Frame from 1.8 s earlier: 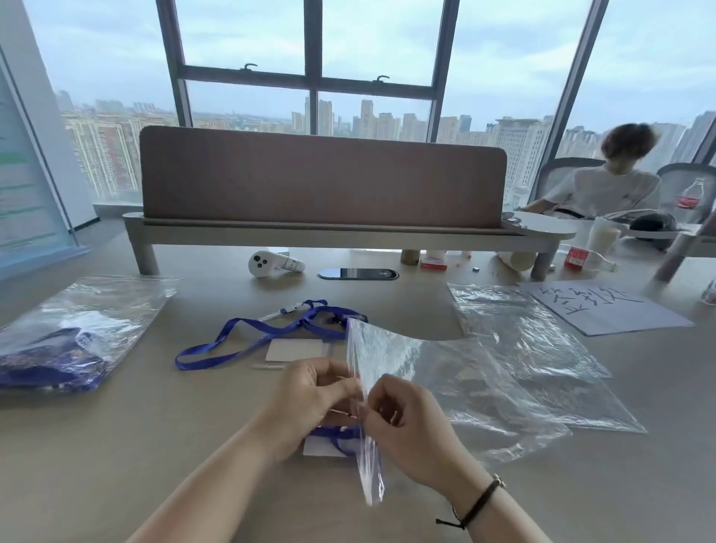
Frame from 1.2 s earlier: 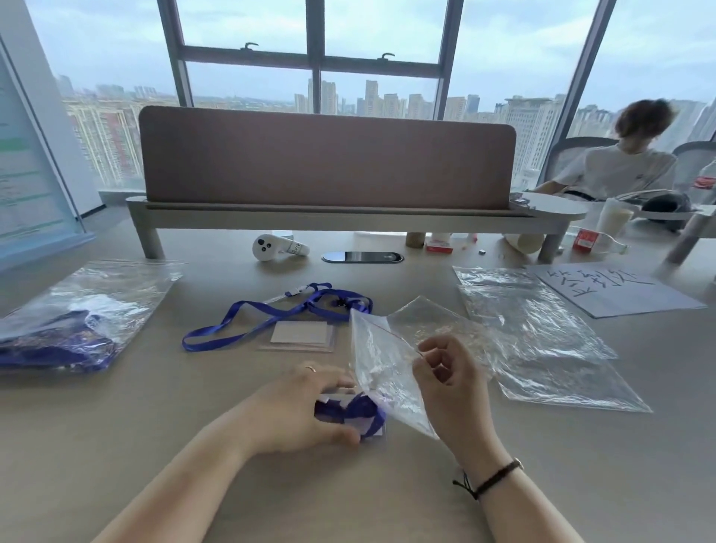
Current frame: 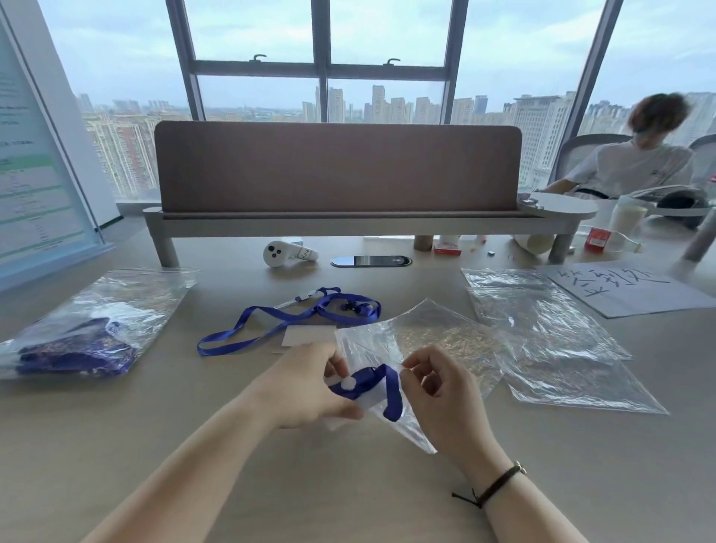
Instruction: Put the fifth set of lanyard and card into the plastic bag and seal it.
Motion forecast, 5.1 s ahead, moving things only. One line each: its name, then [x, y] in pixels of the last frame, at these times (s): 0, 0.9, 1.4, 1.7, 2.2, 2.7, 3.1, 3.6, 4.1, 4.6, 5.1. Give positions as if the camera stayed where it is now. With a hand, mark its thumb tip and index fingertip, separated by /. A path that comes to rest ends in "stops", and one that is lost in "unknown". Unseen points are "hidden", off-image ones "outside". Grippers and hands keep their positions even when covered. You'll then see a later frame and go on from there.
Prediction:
clear zip bag: [423, 353] [441, 361] [436, 359] [444, 366] [378, 369] [345, 292] [314, 301] [315, 318] [236, 376] [96, 284] [93, 317]
blue lanyard bundled with card: [367, 389] [381, 394] [392, 409] [386, 412] [378, 401] [315, 356] [273, 395] [277, 408] [173, 420] [18, 337] [53, 351]
left hand: [368, 412]/[350, 375] [379, 422]/[361, 367] [386, 387]/[372, 360] [385, 353]/[394, 367] [344, 292]/[364, 286] [274, 225]/[279, 225] [211, 195]/[207, 146] [270, 365]/[278, 370] [161, 367]/[168, 349] [5, 289]/outside [46, 317]/[59, 304]
right hand: [405, 375]/[406, 376] [407, 373]/[409, 367] [394, 384]/[392, 375] [376, 378]/[376, 369] [360, 287]/[375, 257] [370, 180]/[374, 188] [380, 190]/[369, 191] [371, 203]/[367, 201] [275, 306]/[260, 282] [152, 258]/[176, 224] [54, 334]/[70, 320]

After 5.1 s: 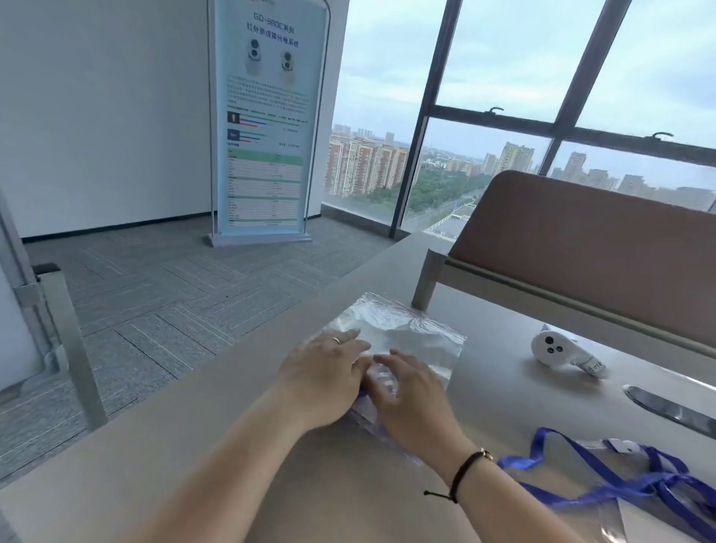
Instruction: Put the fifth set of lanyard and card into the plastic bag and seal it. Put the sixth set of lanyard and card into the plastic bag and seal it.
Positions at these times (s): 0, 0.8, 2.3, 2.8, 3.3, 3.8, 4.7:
blue lanyard bundled with card: [361, 392] [340, 375] stops
blue lanyard: [682, 493] [682, 493] [682, 493] [708, 512] outside outside outside
white card in clear holder: [654, 524] [654, 524] outside outside stops
left hand: [367, 350]/[369, 334] [501, 455]/[467, 402] outside outside outside outside outside
right hand: [365, 372]/[368, 353] [510, 501]/[499, 460] outside outside outside outside outside

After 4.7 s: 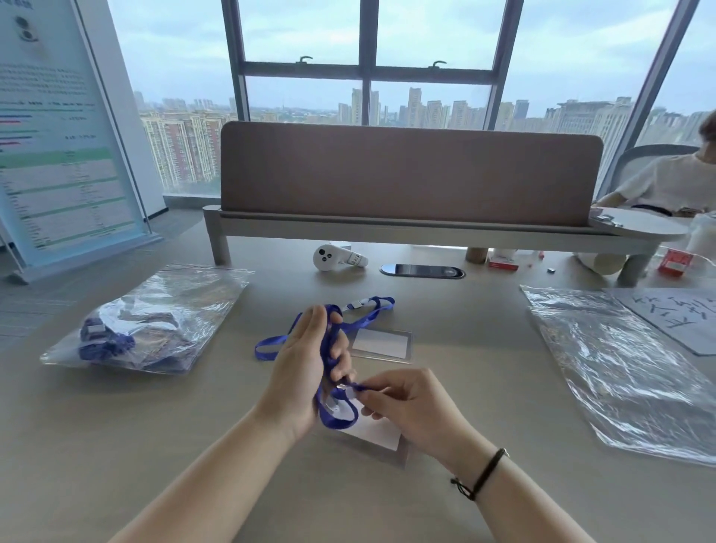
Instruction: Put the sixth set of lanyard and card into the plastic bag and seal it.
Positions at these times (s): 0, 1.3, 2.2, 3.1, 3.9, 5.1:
clear zip bag: [626, 386] [626, 386] [640, 389] [549, 396] [440, 364] [486, 395]
blue lanyard: [336, 375] [373, 424] [381, 442] stops
left hand: [321, 306]/[339, 327] [389, 403]/[404, 379] [602, 415]/[574, 384] [518, 372]/[524, 373] [378, 350]/[386, 357] [428, 397]/[406, 407]
right hand: [360, 396]/[353, 396] [445, 413]/[450, 404] [620, 442]/[629, 415] [544, 427]/[551, 438] [563, 405]/[543, 394] [412, 358]/[431, 390]

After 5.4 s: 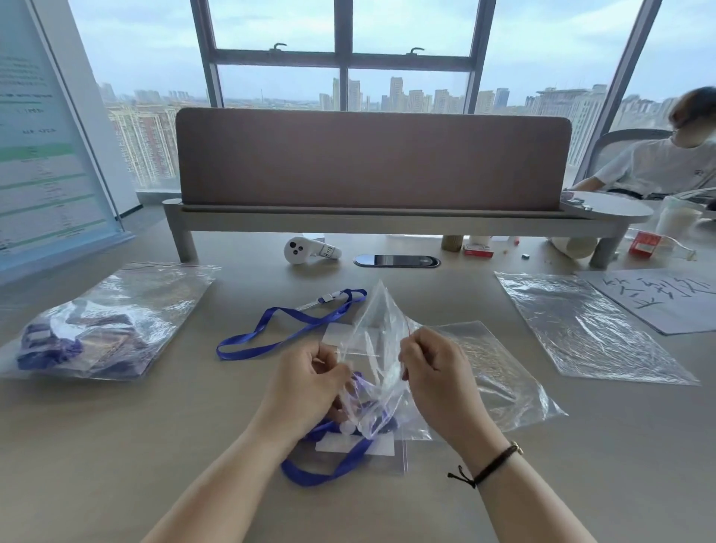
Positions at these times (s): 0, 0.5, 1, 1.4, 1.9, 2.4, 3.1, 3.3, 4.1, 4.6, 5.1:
clear zip bag: [453, 375] [449, 359] [458, 358] [458, 358] [452, 363] [443, 369] [422, 373] [426, 376] [461, 397] [404, 418] [394, 392]
blue lanyard: [336, 442] [336, 442] [345, 421] [352, 424] [325, 399] [329, 373] [329, 403] [336, 401] [362, 370] [367, 375] [373, 429]
white card in clear holder: [358, 441] [358, 441] [358, 441] [359, 436] [329, 399] [325, 380] [336, 394] [339, 398] hidden hidden [367, 445]
left hand: [347, 364]/[340, 372] [381, 382]/[365, 381] [362, 483]/[338, 344] [361, 464]/[361, 370] [348, 427]/[356, 379] [354, 402]/[346, 335] [371, 403]/[333, 395] [375, 382]/[355, 359] [345, 367]/[368, 372] [353, 323]/[350, 319] [327, 307]/[319, 277]
right hand: [408, 342]/[415, 366] [420, 337]/[421, 354] [423, 336]/[425, 352] [423, 337]/[425, 351] [414, 344]/[416, 358] [393, 359]/[397, 373] [357, 379]/[364, 395] [366, 366]/[369, 381] [376, 352]/[376, 364] [337, 318]/[407, 237] [390, 234]/[411, 256]

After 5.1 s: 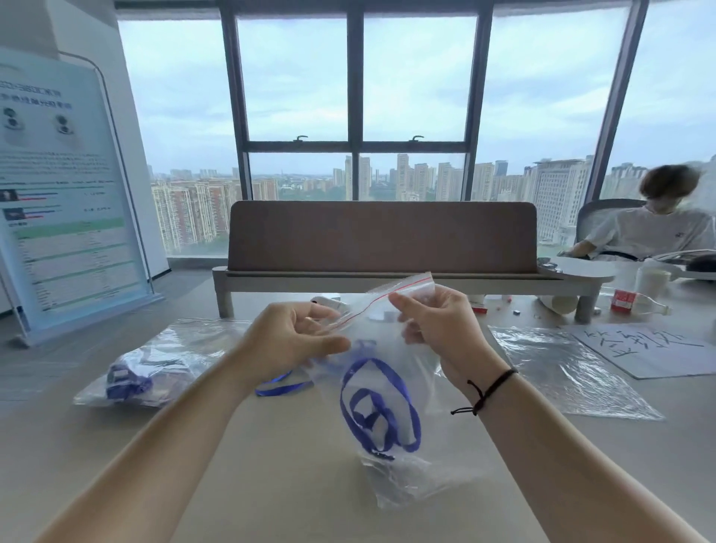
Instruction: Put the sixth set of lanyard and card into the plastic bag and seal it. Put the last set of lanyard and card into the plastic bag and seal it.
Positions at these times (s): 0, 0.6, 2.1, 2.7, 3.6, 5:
clear zip bag: [392, 392] [369, 372] [223, 353] [176, 358] [171, 361] [171, 361]
blue lanyard: [378, 409] [344, 442] [185, 366] [145, 366] stops
white card in clear holder: [375, 420] [338, 453] [161, 364] hidden hidden [177, 358]
blue lanyard: [285, 383] [285, 383] [285, 383] [285, 383] [285, 383] [321, 355]
white card in clear holder: [359, 378] [359, 378] [359, 378] [359, 378] [359, 378] [343, 434]
left hand: [348, 340]/[343, 321] [321, 311]/[327, 308] [152, 358]/[148, 350] [128, 356]/[131, 350] [217, 361]/[215, 351] [303, 387]/[291, 379]
right hand: [389, 292]/[403, 307] [423, 268]/[407, 270] [277, 307]/[272, 297] [148, 372]/[166, 356] [233, 375]/[234, 349] [356, 406]/[357, 391]

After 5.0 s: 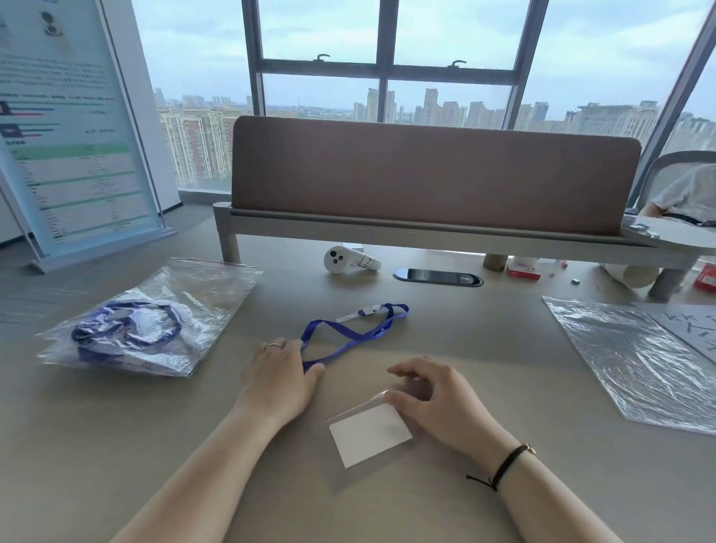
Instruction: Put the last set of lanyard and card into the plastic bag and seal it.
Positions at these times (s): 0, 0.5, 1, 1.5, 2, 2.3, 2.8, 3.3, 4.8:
blue lanyard: [347, 334] [380, 358] [375, 365] [393, 351] [382, 359] [355, 346] [319, 373] [418, 415] [393, 412]
white card in clear holder: [369, 433] [368, 435] [368, 435] [368, 435] [368, 435] [368, 435] [366, 434] [423, 416] [368, 424]
left hand: [318, 361]/[304, 348] [360, 359]/[368, 353] [358, 368]/[354, 323] [405, 394]/[406, 378] [373, 371]/[386, 376] [335, 322]/[342, 344] [329, 317]/[324, 345] [411, 416]/[417, 413] [612, 430]/[597, 413]
right hand: [385, 395]/[387, 375] [396, 381]/[400, 382] [393, 368]/[409, 387] [407, 338]/[402, 346] [423, 340]/[431, 342] [399, 364]/[410, 368] [365, 449]/[360, 393] [394, 455]/[396, 360] [656, 424]/[651, 431]

